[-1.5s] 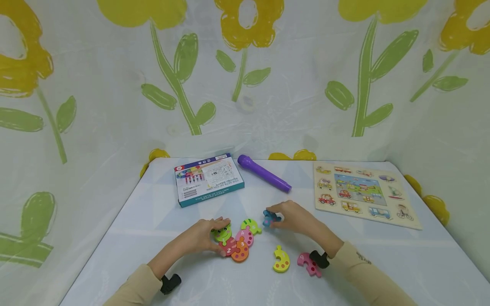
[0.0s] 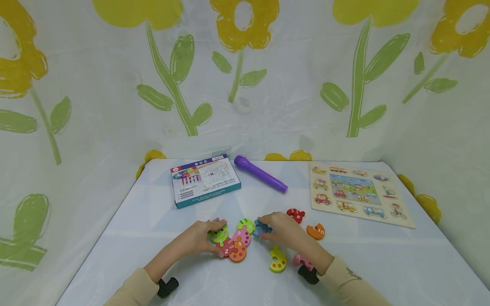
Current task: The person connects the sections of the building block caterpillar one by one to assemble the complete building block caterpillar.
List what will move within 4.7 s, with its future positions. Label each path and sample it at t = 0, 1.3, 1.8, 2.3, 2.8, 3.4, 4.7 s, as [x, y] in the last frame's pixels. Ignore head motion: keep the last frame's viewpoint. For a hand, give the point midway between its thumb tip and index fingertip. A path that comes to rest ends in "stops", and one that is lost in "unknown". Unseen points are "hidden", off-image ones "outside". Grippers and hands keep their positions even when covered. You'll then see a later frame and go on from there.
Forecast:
right hand: [257, 231] [257, 232] [258, 232] [263, 235] [269, 241] [272, 254] [274, 255]

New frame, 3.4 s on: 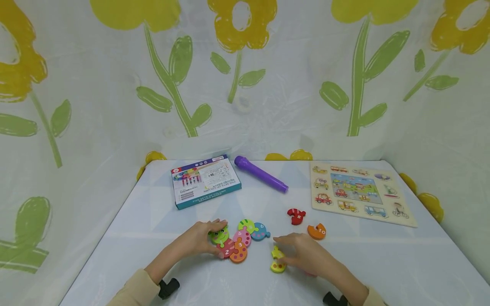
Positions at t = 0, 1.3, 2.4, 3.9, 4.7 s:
yellow caterpillar block: [278, 261] [279, 256] [273, 240] [270, 234] [270, 235]
right hand: [273, 254] [274, 256] [272, 240] [268, 235] [268, 235]

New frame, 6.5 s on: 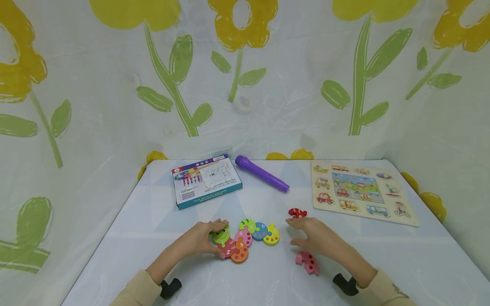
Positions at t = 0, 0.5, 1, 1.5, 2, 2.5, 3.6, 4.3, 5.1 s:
red striped caterpillar block: [297, 213] [296, 216] [296, 215] [296, 215] [296, 216] [293, 215] [281, 221] [277, 226] [276, 228]
right hand: [287, 236] [294, 228] [296, 222] [294, 219] [295, 220] [291, 219] [279, 225] [275, 229] [274, 230]

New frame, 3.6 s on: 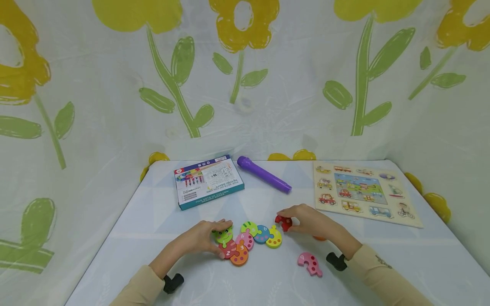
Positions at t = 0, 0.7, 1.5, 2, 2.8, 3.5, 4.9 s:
red striped caterpillar block: [283, 222] [279, 227] [278, 229] stops
right hand: [281, 226] [277, 230] [276, 231] [275, 233] [276, 232] [290, 240] [305, 268]

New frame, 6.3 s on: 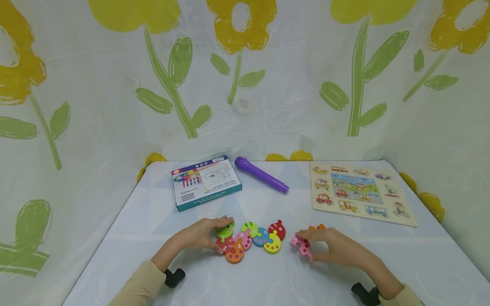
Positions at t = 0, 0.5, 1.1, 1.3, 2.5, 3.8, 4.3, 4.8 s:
pink dotted caterpillar block: [302, 247] [297, 235] [292, 226] [291, 225] [284, 223] stops
right hand: [301, 250] [295, 238] [291, 230] [291, 228] [283, 225] [280, 226] [281, 226] [290, 228]

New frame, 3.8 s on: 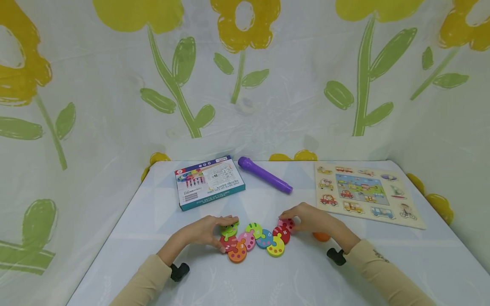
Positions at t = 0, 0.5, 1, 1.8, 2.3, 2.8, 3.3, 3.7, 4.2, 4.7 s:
orange caterpillar tail block: [322, 235] [322, 235] [322, 235] [322, 235] [321, 234] [321, 234] [320, 234] [319, 234] [314, 235] [308, 235]
right hand: [283, 227] [284, 227] [293, 229] [310, 235] [321, 236] [324, 237] [320, 236] [319, 236] [315, 236] [308, 235]

